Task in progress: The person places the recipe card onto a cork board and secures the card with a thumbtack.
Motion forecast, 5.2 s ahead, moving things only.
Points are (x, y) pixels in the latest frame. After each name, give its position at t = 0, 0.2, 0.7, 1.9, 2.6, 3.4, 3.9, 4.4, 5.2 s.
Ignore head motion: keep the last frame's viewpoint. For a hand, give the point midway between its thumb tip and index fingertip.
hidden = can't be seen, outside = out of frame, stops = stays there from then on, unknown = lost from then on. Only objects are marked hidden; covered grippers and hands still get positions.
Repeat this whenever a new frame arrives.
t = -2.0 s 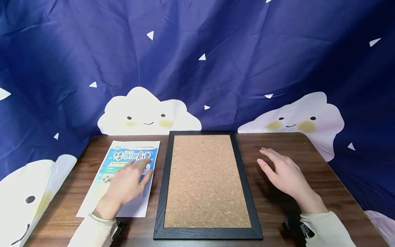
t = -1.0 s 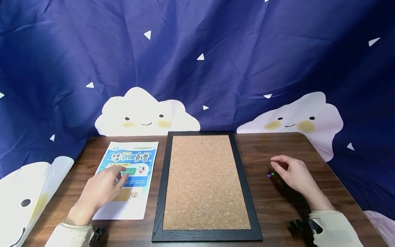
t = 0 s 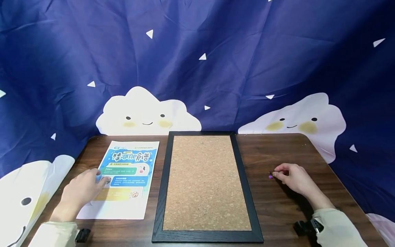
colorful printed recipe card: (123, 177) (123, 177) (122, 176) (122, 174) (121, 168) (144, 162) (161, 165) (174, 164) (191, 171)
green thumbtack: (273, 174) (274, 174) (273, 174) (277, 170) (273, 165) (264, 161) (259, 160) (254, 160) (241, 158)
left hand: (107, 176) (104, 179) (103, 182) (97, 175) (92, 172) (119, 169) (136, 169) (148, 170) (167, 174)
right hand: (279, 173) (279, 173) (279, 175) (282, 168) (279, 165) (271, 159) (266, 158) (261, 157) (247, 157)

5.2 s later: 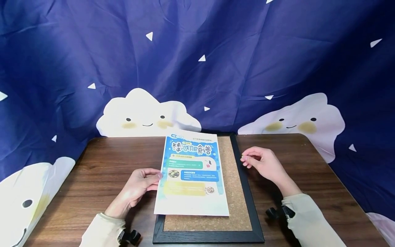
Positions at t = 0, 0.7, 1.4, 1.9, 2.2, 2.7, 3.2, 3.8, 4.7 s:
colorful printed recipe card: (191, 172) (203, 175) stops
green thumbtack: (241, 158) (228, 155) (211, 146) (206, 143) stops
left hand: (167, 175) (179, 178) (182, 179) stops
right hand: (247, 157) (233, 156) (216, 147) (211, 144) (209, 143) (208, 142) (207, 142) (208, 143) (214, 145)

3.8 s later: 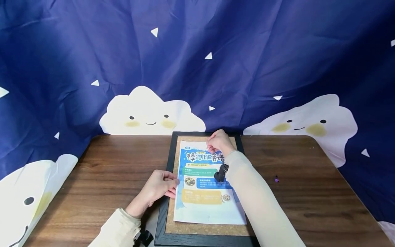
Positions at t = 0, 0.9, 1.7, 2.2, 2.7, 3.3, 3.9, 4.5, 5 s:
purple thumbtack: (276, 180) hidden hidden hidden hidden (276, 181) (275, 179) (269, 176) (247, 174)
right hand: (212, 144) (218, 146) (238, 154) (257, 159) (275, 167) (280, 180) (279, 180) (273, 178) (253, 173)

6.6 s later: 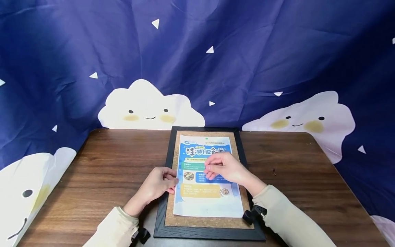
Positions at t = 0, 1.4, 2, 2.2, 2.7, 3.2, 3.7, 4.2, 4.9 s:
purple thumbtack: (205, 167) (182, 166) stops
right hand: (210, 167) (187, 165) (185, 166) (185, 166) (186, 166) (186, 165) (199, 165) (223, 168) (252, 171)

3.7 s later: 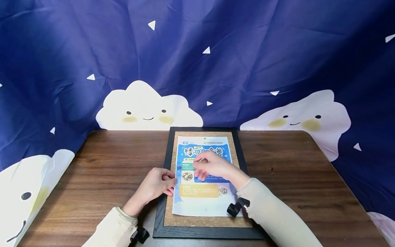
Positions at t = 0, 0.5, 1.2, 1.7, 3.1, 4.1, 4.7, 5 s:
right hand: (197, 165) (221, 167) (249, 170) (262, 170) (277, 173) (277, 172) (272, 173) (270, 172)

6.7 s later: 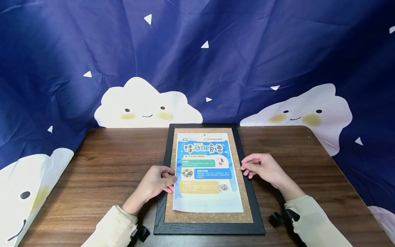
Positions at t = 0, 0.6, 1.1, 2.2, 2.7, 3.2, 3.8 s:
red thumbtack: (241, 164) (233, 163) (229, 163) stops
right hand: (247, 164) (238, 164) (233, 164) (231, 164) (231, 165) (232, 164) (246, 164)

